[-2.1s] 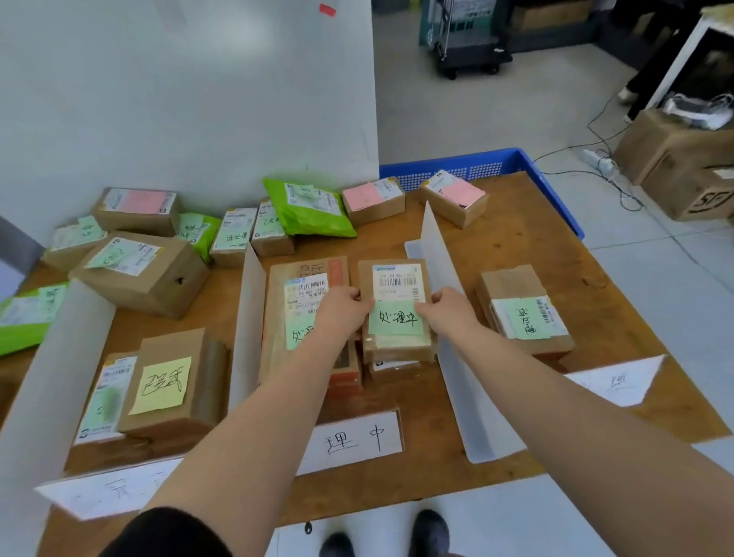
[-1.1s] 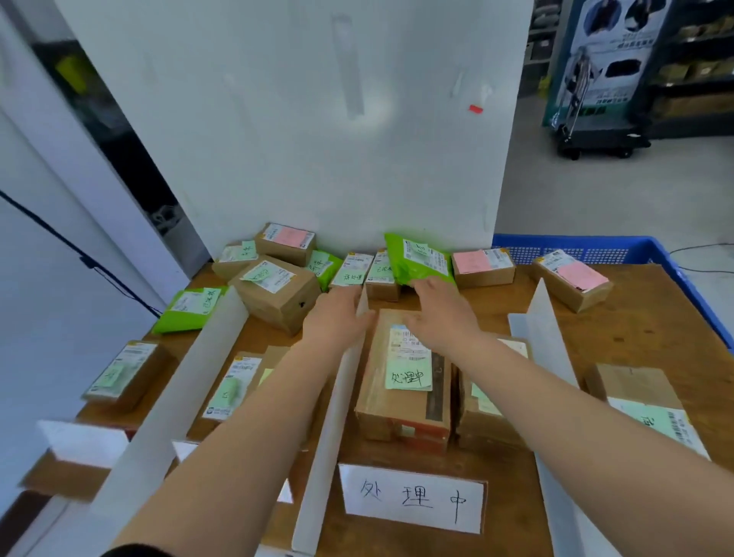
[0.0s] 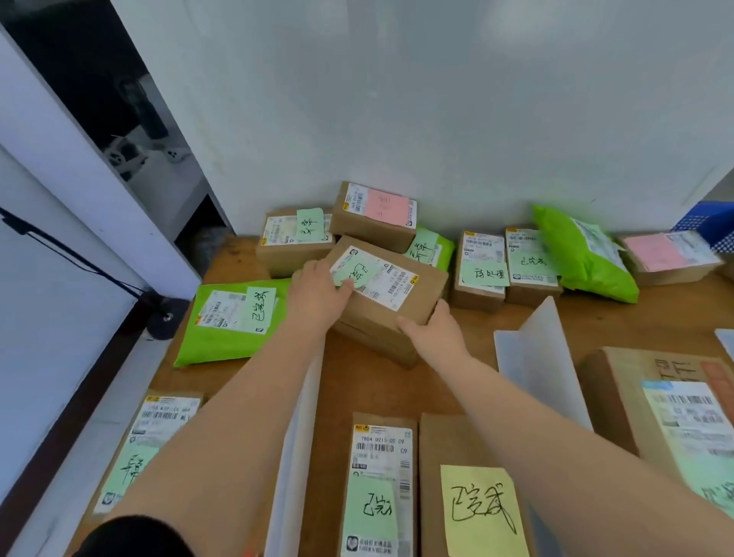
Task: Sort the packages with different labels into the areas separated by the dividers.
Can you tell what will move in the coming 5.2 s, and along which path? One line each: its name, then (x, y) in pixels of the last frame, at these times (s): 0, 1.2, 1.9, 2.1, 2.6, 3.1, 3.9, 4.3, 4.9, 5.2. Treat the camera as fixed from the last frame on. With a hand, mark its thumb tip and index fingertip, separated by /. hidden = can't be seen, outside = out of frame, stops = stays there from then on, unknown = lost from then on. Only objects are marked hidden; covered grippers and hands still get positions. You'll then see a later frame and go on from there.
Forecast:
large cardboard box with green 已完成 note: (382, 294) (533, 334) outside outside (441, 311) (419, 332) (424, 354) stops
green mailer bag with 已完成 note: (233, 320) (233, 320) (233, 320) (233, 320) (233, 320) (233, 320) (233, 320) (245, 319) (213, 334) (240, 318)
left hand: (349, 276)/(332, 267) (463, 392)/(396, 347) outside outside/(383, 542) (370, 329)/(340, 286) (364, 327)/(352, 306) (343, 323)/(328, 292) (198, 347)/(187, 318) (93, 417)/(85, 421) (157, 355)/(156, 335)
right hand: (398, 315)/(425, 301) (626, 361)/(649, 305) outside outside (503, 313)/(519, 276) (455, 338)/(479, 324) (419, 328)/(452, 286) (260, 346)/(278, 292) (174, 401)/(211, 338) (213, 344)/(247, 311)

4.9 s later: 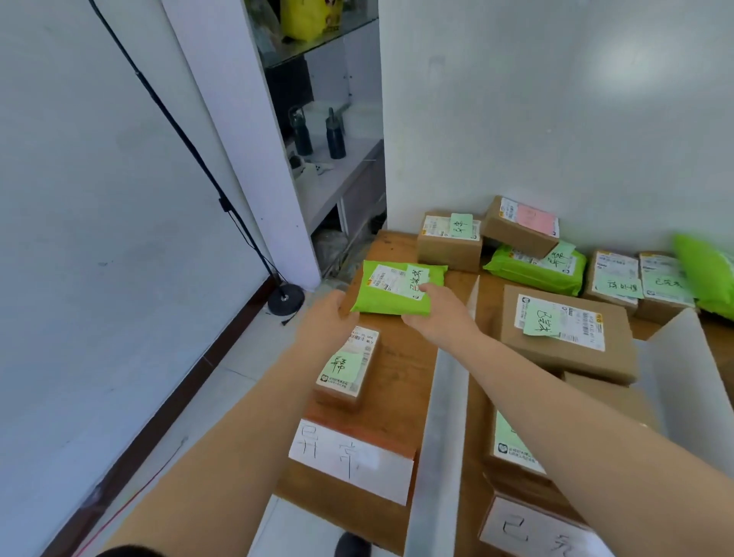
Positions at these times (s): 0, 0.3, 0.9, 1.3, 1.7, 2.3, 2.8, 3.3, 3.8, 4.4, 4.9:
green mailer bag with 已完成 note: (399, 287) (399, 288) (403, 297) (397, 265) (457, 254) (594, 303) (586, 302) (568, 318) stops
left hand: (352, 311)/(355, 309) (358, 294)/(353, 284) (371, 290)/(367, 284) (355, 258)/(348, 240) (398, 247)/(391, 224) (520, 294)/(511, 261) (532, 292)/(520, 272) (528, 312)/(514, 294) (509, 301)/(490, 281) (415, 257)/(409, 241) (424, 241)/(417, 231)
right hand: (401, 313)/(418, 282) (397, 295)/(418, 278) (411, 287)/(438, 281) (403, 266)/(430, 259) (481, 261)/(529, 251) (653, 318)/(716, 304) (628, 300)/(664, 293) (606, 321)/(636, 309) (556, 306)/(559, 270) (450, 263)/(469, 243) (455, 244)/(478, 244)

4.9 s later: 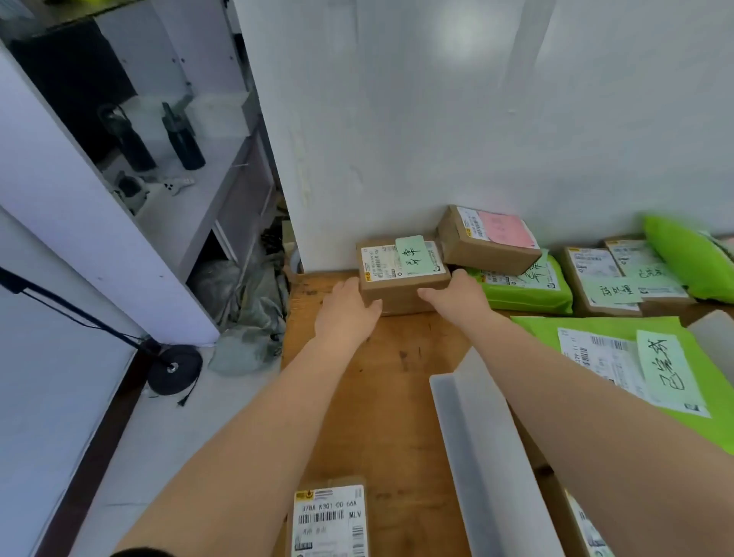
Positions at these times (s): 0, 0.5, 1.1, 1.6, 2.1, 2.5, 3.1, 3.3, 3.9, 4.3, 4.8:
small cardboard box with green 异常 note: (403, 272) (386, 271) (342, 314) outside outside outside (426, 535) (426, 544) (413, 535) stops
small cardboard box with pink note: (490, 238) (490, 238) (490, 238) (490, 238) (490, 238) (490, 238) (490, 238) (490, 238) (490, 238) (490, 238) (450, 254)
left hand: (377, 296)/(359, 279) (364, 286)/(354, 272) (307, 342)/(255, 314) unknown
right hand: (420, 287)/(446, 278) (400, 282)/(427, 274) (396, 352)/(443, 296) outside unknown

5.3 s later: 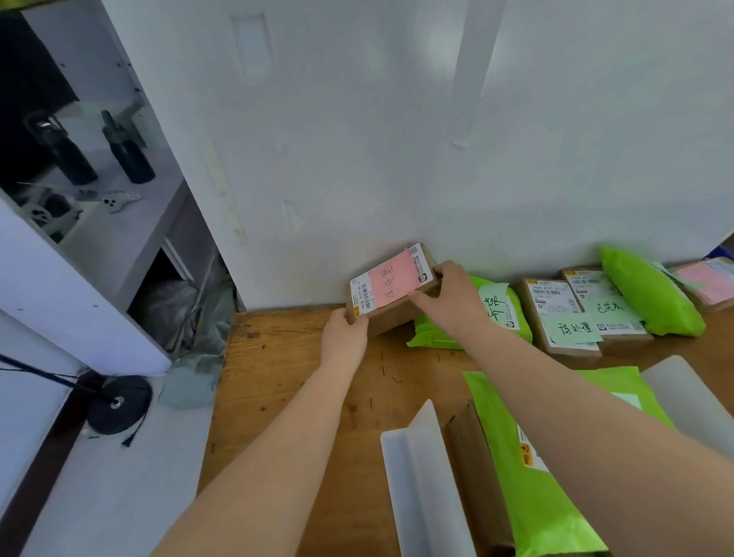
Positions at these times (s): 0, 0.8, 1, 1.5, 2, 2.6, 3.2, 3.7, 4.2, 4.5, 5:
small cardboard box with pink note: (392, 287) (677, 517) hidden hidden hidden hidden hidden outside outside outside outside
left hand: (362, 311)/(355, 306) outside unknown
right hand: (409, 289)/(428, 271) outside unknown

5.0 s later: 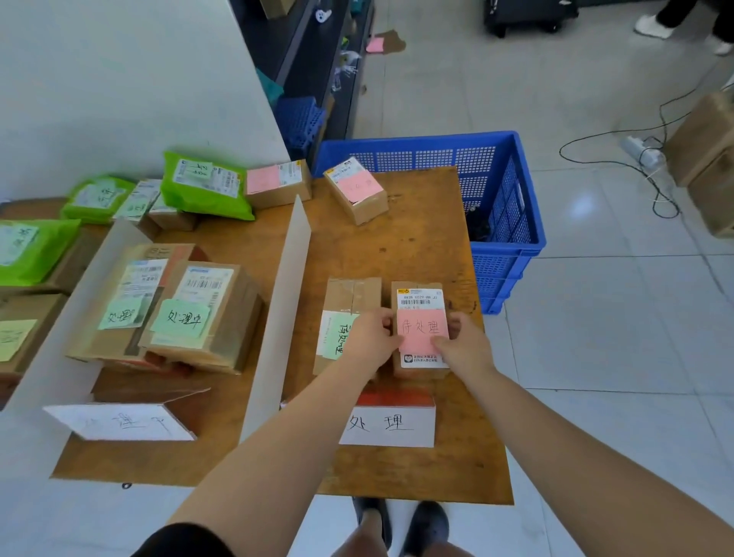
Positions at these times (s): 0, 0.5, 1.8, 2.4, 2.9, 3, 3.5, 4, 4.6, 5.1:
small cardboard box with pink note: (356, 189) (356, 189) (382, 188) (419, 235) (418, 244) stops
small cardboard box with pink note: (279, 183) (279, 183) (279, 183) (279, 183) (279, 183) (279, 183) (279, 183) (274, 182) (283, 187) (258, 156)
left hand: (400, 333)/(396, 309) (342, 234)/(334, 207) (375, 201)/(363, 185) (403, 252)/(398, 232) (370, 215)/(355, 188) (337, 195)/(320, 168) (223, 178)/(212, 157) (235, 185)/(233, 179) (245, 185)/(242, 177) (210, 167)/(200, 159)
right hand: (432, 335)/(444, 315) (381, 238)/(390, 204) (390, 197)/(400, 181) (423, 251)/(436, 232) (400, 221)/(409, 192) (373, 202)/(381, 172) (251, 181)/(270, 153) (267, 189)/(277, 166) (283, 176)/(296, 170) (261, 142)/(278, 120)

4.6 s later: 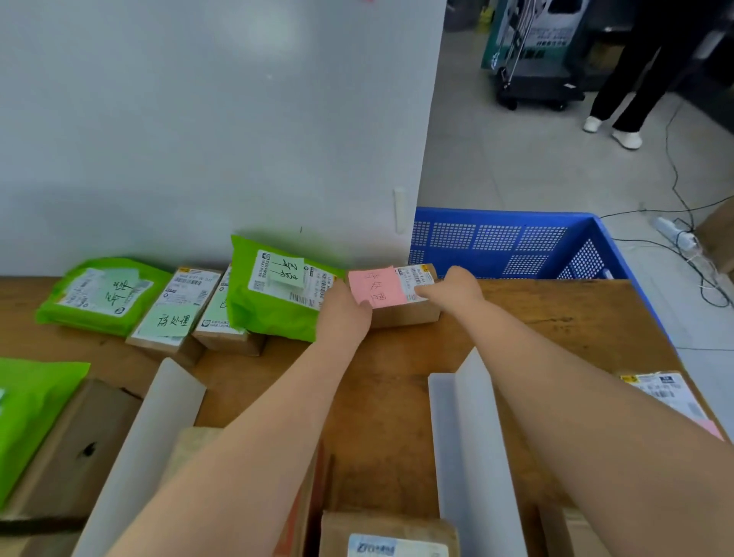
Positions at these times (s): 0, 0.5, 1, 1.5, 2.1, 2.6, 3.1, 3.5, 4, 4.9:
small cardboard box with pink note: (393, 293) (438, 284) (717, 462) outside (672, 385) (576, 397) (576, 420) stops
translucent white plastic divider: (474, 471) (474, 471) (474, 471) (474, 471) (474, 471) (474, 471) (474, 471) outside outside outside
left hand: (360, 299)/(348, 283) (385, 315)/(374, 304) outside/(637, 490) outside (712, 426)/(637, 385) (571, 432)/(544, 410) (606, 470)/(569, 413) outside outside (220, 449)/(234, 390)
right hand: (415, 287)/(431, 278) (482, 278)/(511, 242) outside outside (728, 415)/(709, 372) (600, 423)/(588, 398) (615, 484)/(598, 418) outside/(536, 543) outside/(509, 535) (313, 447)/(323, 372)

